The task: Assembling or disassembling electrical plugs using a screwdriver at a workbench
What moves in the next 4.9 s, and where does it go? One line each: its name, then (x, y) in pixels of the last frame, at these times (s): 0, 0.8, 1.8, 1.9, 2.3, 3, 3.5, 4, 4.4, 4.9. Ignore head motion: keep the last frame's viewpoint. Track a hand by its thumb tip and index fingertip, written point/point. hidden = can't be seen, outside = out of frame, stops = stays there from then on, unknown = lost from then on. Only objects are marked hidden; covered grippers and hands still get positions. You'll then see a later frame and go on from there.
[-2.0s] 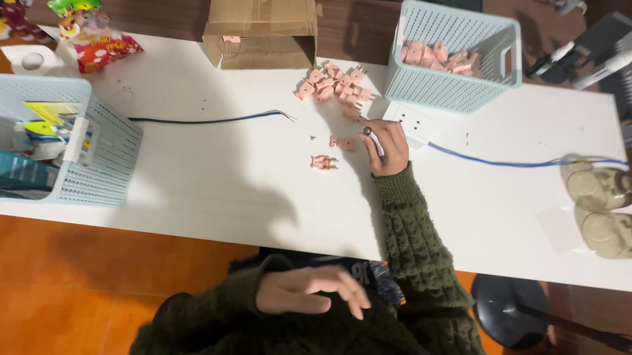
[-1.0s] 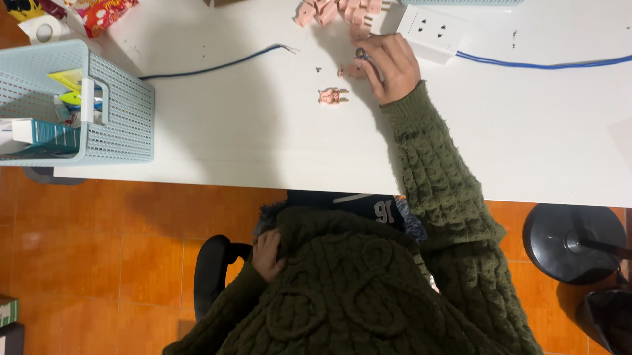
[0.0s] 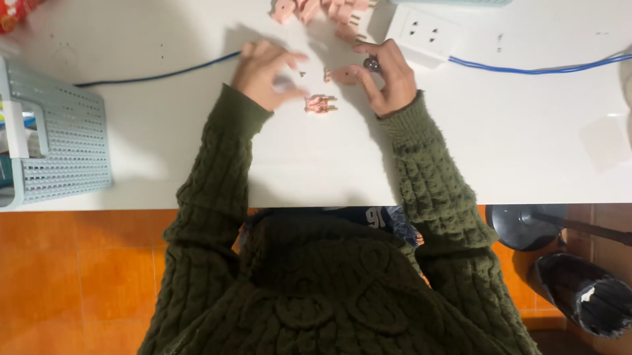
clear-handled tester screwdriver: (371, 64) (366, 57) (350, 55) stops
blue and black cable with stripped ends: (183, 71) (177, 74) (198, 88) stops
left hand: (306, 95)/(303, 62) (252, 50)/(251, 42) (317, 86)/(313, 91) (317, 88)/(311, 93) (316, 90)/(308, 96) (313, 85)/(304, 92) stops
right hand: (355, 65)/(359, 49) (369, 62)/(369, 51) (325, 87)/(327, 81) (323, 86)/(327, 81) (326, 85)/(328, 84) (319, 95)/(323, 83) (320, 95)/(324, 90) stops

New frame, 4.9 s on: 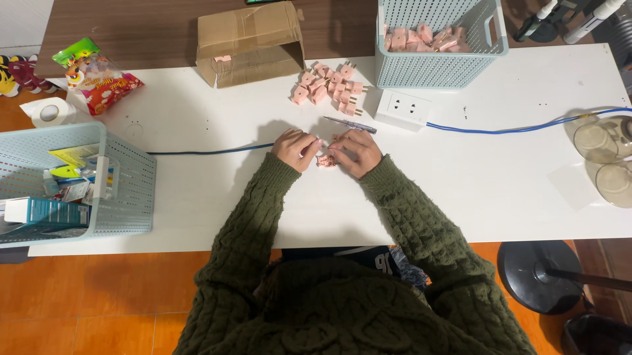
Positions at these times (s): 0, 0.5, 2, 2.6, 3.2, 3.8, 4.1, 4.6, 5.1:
brass plug pin: hidden hidden (338, 153) (338, 154) (338, 153) (333, 146) (334, 146) (337, 138) (338, 136)
left hand: (321, 143)/(315, 149) (321, 141)/(315, 147) (325, 158)/(321, 150) (324, 159)/(322, 153) (321, 155)/(323, 151) (328, 151)/(326, 148) (327, 150)/(325, 147) (317, 144)/(312, 148) (319, 142)/(317, 144)
right hand: (329, 150)/(331, 148) (329, 148)/(331, 146) (336, 154)/(339, 147) (336, 157)/(341, 152) (337, 156)/(342, 153) (331, 149)/(334, 146) (328, 147)/(332, 144) (333, 140)/(336, 137) (339, 137)/(340, 134)

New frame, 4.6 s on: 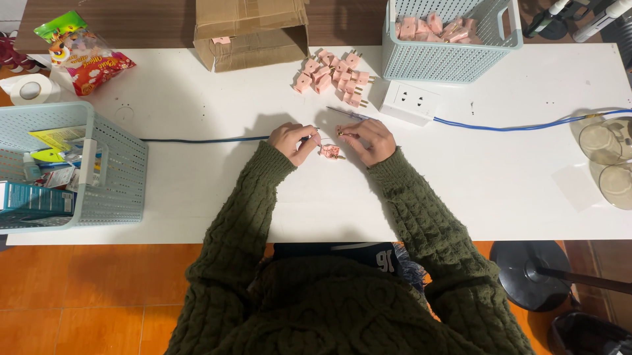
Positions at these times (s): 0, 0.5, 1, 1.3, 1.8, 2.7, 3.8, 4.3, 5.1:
brass plug pin: (342, 133) (342, 131) (339, 134) (336, 138) (334, 143) (334, 145) (336, 149) hidden hidden
left hand: (320, 139)/(314, 143) (322, 136)/(320, 139) (319, 136)/(319, 141) (324, 137)/(320, 143) (327, 146)/(322, 146) (321, 156)/(329, 141) (321, 160)/(331, 149) (321, 161)/(325, 140) (322, 161)/(326, 140)
right hand: (337, 136)/(340, 132) (343, 132)/(345, 129) (340, 136)/(339, 132) (340, 138)/(337, 134) (333, 146)/(334, 140) (338, 147)/(332, 144) (338, 152)/(338, 149) (331, 148)/(338, 145) (333, 147)/(337, 144)

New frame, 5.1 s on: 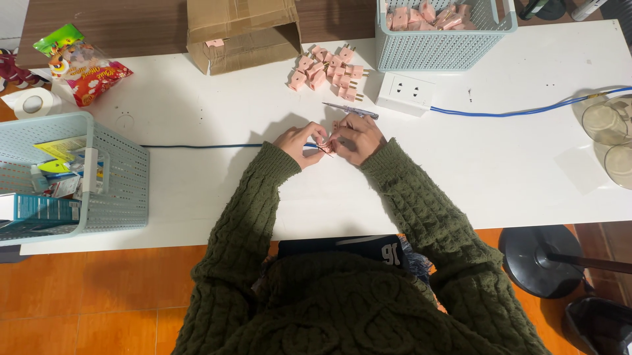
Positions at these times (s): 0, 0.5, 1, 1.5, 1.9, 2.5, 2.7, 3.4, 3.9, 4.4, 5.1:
left hand: (320, 157)/(323, 137) (320, 157)/(323, 137) (320, 157)/(323, 137) (320, 156)/(322, 138) (320, 157)/(322, 138) (320, 157)/(322, 138) (320, 158)/(322, 138) (320, 157)/(322, 138) (322, 156)/(323, 142) (326, 154)/(325, 149) (329, 141)/(325, 146)

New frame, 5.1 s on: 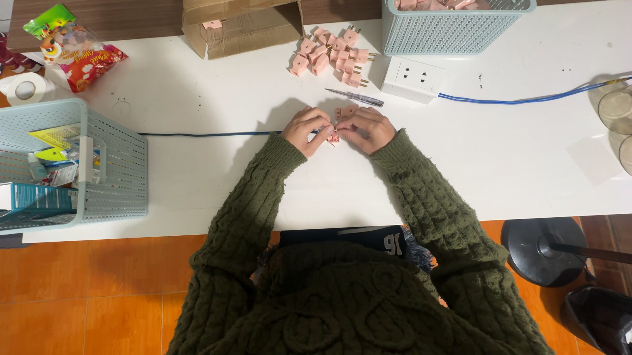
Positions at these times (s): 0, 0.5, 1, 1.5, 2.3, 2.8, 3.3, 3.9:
left hand: (332, 128)/(328, 134) (330, 123)/(330, 127) (326, 140)/(326, 133) (328, 138)/(324, 135) (328, 135)/(323, 133) stops

